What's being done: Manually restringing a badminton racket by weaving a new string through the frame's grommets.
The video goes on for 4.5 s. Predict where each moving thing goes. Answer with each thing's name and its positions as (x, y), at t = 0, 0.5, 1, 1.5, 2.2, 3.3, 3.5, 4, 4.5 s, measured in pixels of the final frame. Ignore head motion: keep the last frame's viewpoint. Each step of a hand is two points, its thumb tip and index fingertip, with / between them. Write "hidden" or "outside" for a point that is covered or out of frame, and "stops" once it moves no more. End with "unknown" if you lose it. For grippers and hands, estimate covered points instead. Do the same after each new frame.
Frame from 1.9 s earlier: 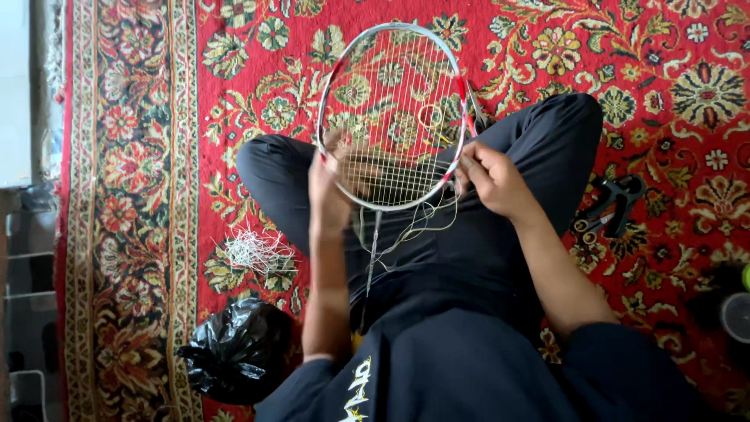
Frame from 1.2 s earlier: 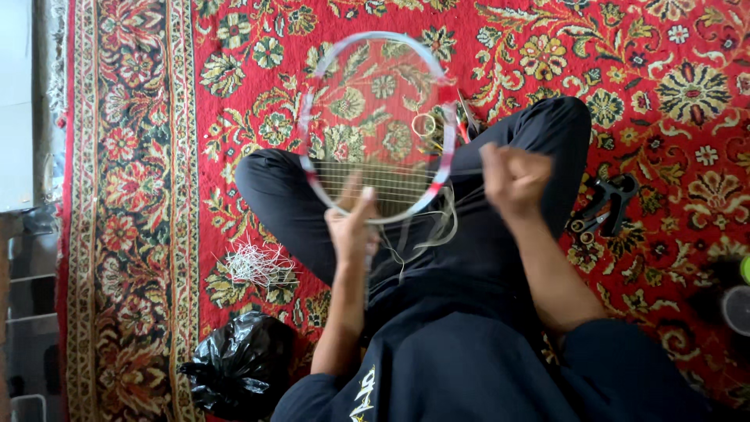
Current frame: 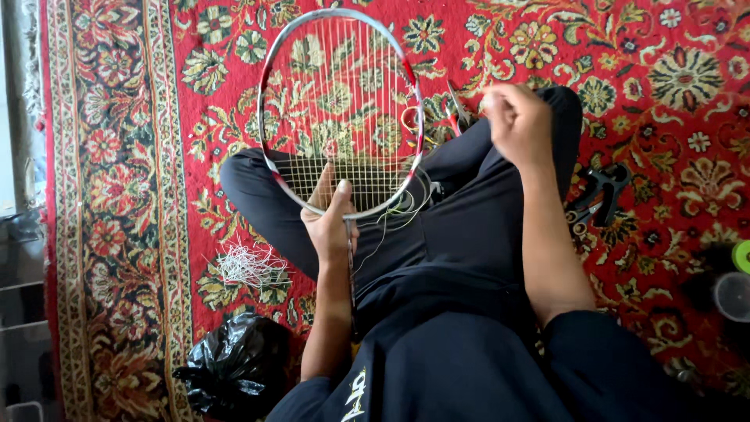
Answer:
red and silver badminton racket: (341, 123) (351, 121) (311, 125) (344, 122) (328, 120) (335, 121) (343, 120) stops
thin yellow racket string: (408, 202) (423, 203) (411, 189) (431, 190) (429, 159) (428, 173) (431, 174) (457, 175) (451, 155)
left hand: (343, 183)/(328, 162) (355, 184)/(337, 164) (325, 189)/(309, 170) (346, 189)/(330, 166) (336, 189)/(321, 168) (341, 186)/(324, 165) (348, 186)/(329, 163) stops
right hand: (495, 95)/(487, 85) (440, 158)/(433, 162) (493, 127)/(490, 93) (447, 150)/(438, 154) (447, 151)/(436, 136) (442, 151)/(438, 141) (431, 157)/(431, 163) (482, 115)/(471, 115) (478, 132)/(480, 92)

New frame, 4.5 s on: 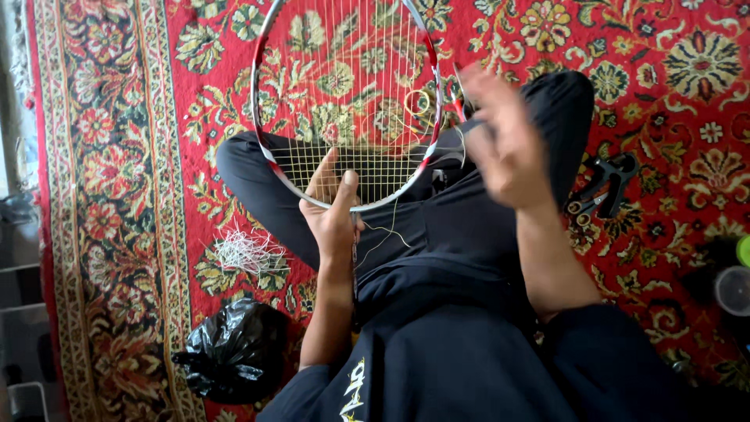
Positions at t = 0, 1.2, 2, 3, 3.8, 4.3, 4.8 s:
red and silver badminton racket: (347, 105) (394, 109) (326, 72) (262, 80) (266, 83) (335, 79) (388, 88)
thin yellow racket string: (457, 147) (466, 120) (412, 173) (441, 171) (405, 165) (453, 192) (472, 201)
left hand: (349, 175)/(333, 152) (396, 217)/(400, 219) (353, 179)/(359, 189) (313, 166)/(333, 167) (309, 176)/(325, 193) (336, 172)/(360, 167) (366, 184)/(386, 179)
right hand: (487, 122)/(490, 79) (493, 109)/(499, 127) (461, 163)/(448, 163) (496, 141)/(486, 139) (558, 99)/(558, 95) (505, 129)/(508, 140) (480, 146)/(482, 147)

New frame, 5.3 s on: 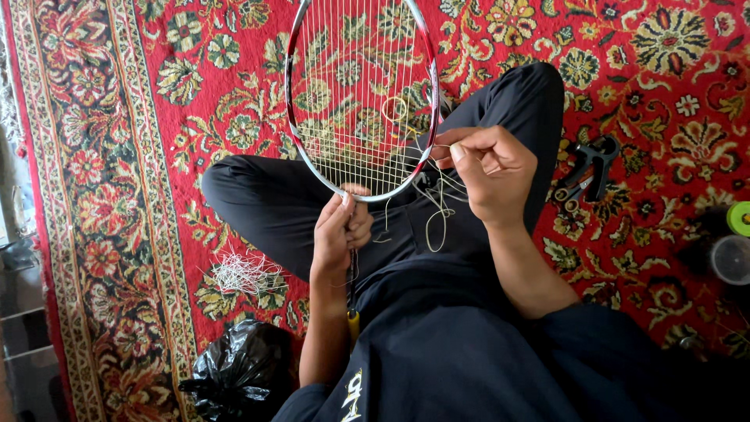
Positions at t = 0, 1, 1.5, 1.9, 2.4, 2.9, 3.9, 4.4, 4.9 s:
red and silver badminton racket: (362, 101) (347, 119) (360, 133) (367, 131) (364, 134) (365, 145) (385, 143) (390, 142) (392, 140)
thin yellow racket string: (441, 199) (434, 195) (431, 200) (438, 205) (438, 202) (447, 214) (450, 222) (456, 222) (456, 220)
left hand: (348, 195)/(367, 190) (351, 216)/(365, 207) (364, 230)/(375, 224) (361, 224)/(375, 220) (361, 226)/(372, 223) (363, 233)/(374, 229) (375, 226)/(385, 222) (379, 224)/(389, 220) (383, 222)/(390, 218)
right hand: (452, 146)/(458, 152) (420, 159)/(433, 113) (413, 156)/(428, 126) (417, 159)/(410, 132) (399, 146)/(393, 100) (400, 95)/(390, 46) (395, 78)/(381, 30) (390, 73)/(373, 29) (382, 73)/(365, 44)

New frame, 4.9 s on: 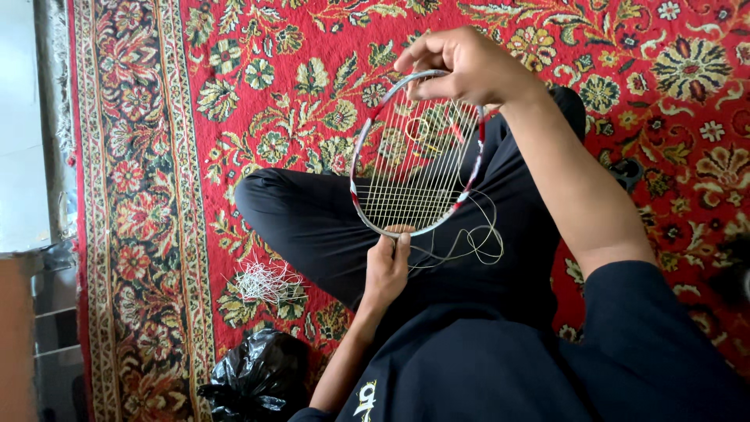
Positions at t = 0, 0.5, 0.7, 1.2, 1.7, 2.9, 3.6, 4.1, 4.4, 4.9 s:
red and silver badminton racket: (416, 158) (419, 158) (424, 163) (416, 178) (428, 163) (443, 138) (438, 137) (324, 141) (339, 143) (341, 146)
thin yellow racket string: (478, 234) (478, 236) (479, 241) (482, 245) (467, 244) (473, 225) (481, 218) (464, 156) (429, 173) (425, 197)
left hand: (405, 236)/(412, 232) (406, 235)/(415, 232) (408, 237)/(418, 235) (381, 148)/(382, 137) (379, 191)/(374, 163) (384, 200)/(374, 164) (381, 194)/(380, 160) (260, 122)/(272, 141) (261, 125)/(278, 142) (257, 129)/(278, 143)
right hand: (411, 96)/(397, 70) (400, 106)/(390, 92) (398, 116)/(383, 98) (392, 139)/(369, 123) (395, 108)/(393, 112) (379, 168)/(385, 173) (372, 182)/(369, 165) (603, 125)/(586, 120) (461, 146)/(462, 136) (461, 170)/(457, 175)

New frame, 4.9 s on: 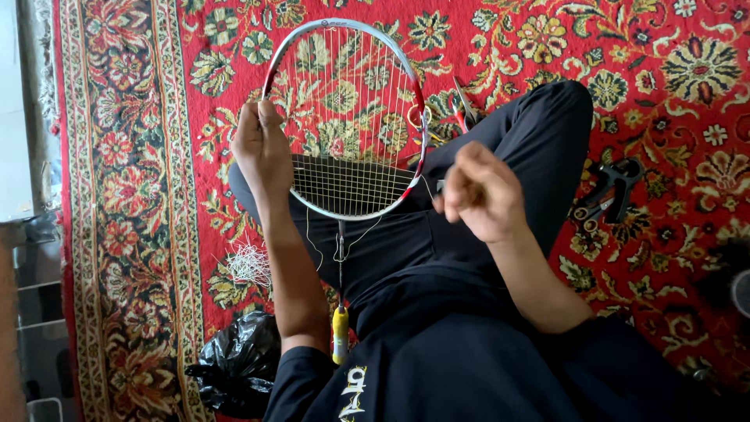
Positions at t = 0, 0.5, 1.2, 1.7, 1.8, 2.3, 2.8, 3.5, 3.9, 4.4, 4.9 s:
red and silver badminton racket: (345, 129) (351, 131) (349, 132) (353, 132) (352, 133) (358, 134) (372, 139) (386, 144) (401, 144) (406, 141) (421, 157)
thin yellow racket string: (429, 188) (439, 211) (439, 214) (439, 213) (440, 216) (444, 219) (434, 197) (449, 197) (450, 190) (457, 187) (487, 204)
left hand: (256, 106)/(278, 123) (263, 106)/(285, 123) (261, 107)/(283, 126) (267, 108)/(287, 126) (267, 109)/(287, 127) (273, 107)/(292, 126) (291, 110)/(301, 133) (311, 126)/(314, 146) (322, 136)/(322, 115) (330, 120)/(326, 96) (355, 137)/(354, 115)
right hand: (468, 161)/(463, 166) (437, 176)/(439, 179) (438, 178)/(440, 181) (436, 180)/(438, 177) (436, 182)/(437, 179) (437, 184)/(440, 183) (447, 199)/(452, 167) (450, 174)/(455, 148) (445, 166)/(453, 138) (450, 157)/(448, 115) (468, 122)/(468, 73)

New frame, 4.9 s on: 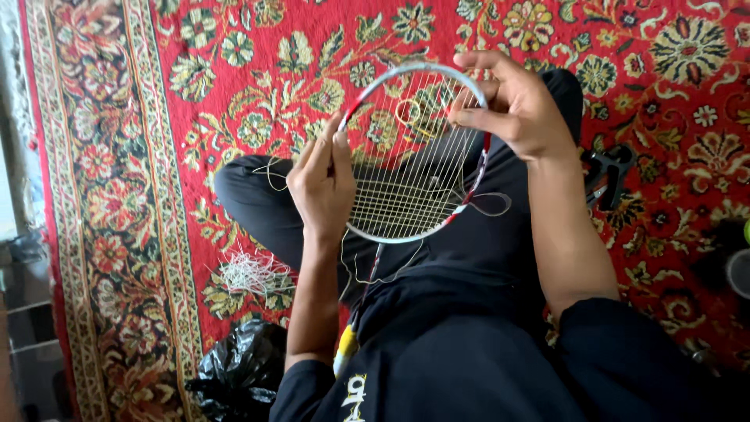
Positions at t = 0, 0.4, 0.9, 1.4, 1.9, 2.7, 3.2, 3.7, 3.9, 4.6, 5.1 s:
red and silver badminton racket: (410, 157) (414, 163) (415, 163) (417, 166) (420, 168) (424, 174) (424, 176) (415, 154) (411, 153) (426, 157) (426, 157)
thin yellow racket string: (480, 202) (485, 208) (475, 194) (480, 199) (478, 200) (472, 203) (476, 208) (370, 210) (365, 193) (353, 207) (353, 209)
left hand: (341, 139)/(338, 117) (345, 145)/(340, 124) (351, 151)/(345, 129) (354, 153)/(348, 132) (357, 153)/(353, 134) (367, 155)/(365, 134) (386, 126)/(397, 114) (363, 185)/(353, 160) (364, 193)/(355, 171) (373, 203)/(359, 180) (376, 206)/(361, 183)
right hand: (457, 118)/(454, 67) (455, 114)/(448, 61) (442, 104)/(439, 67) (438, 102)/(430, 70) (426, 102)/(419, 67) (408, 112)/(394, 87) (402, 127)/(384, 98) (379, 217)/(364, 221) (383, 186)/(375, 183) (370, 191)/(374, 196) (369, 193)/(375, 199)

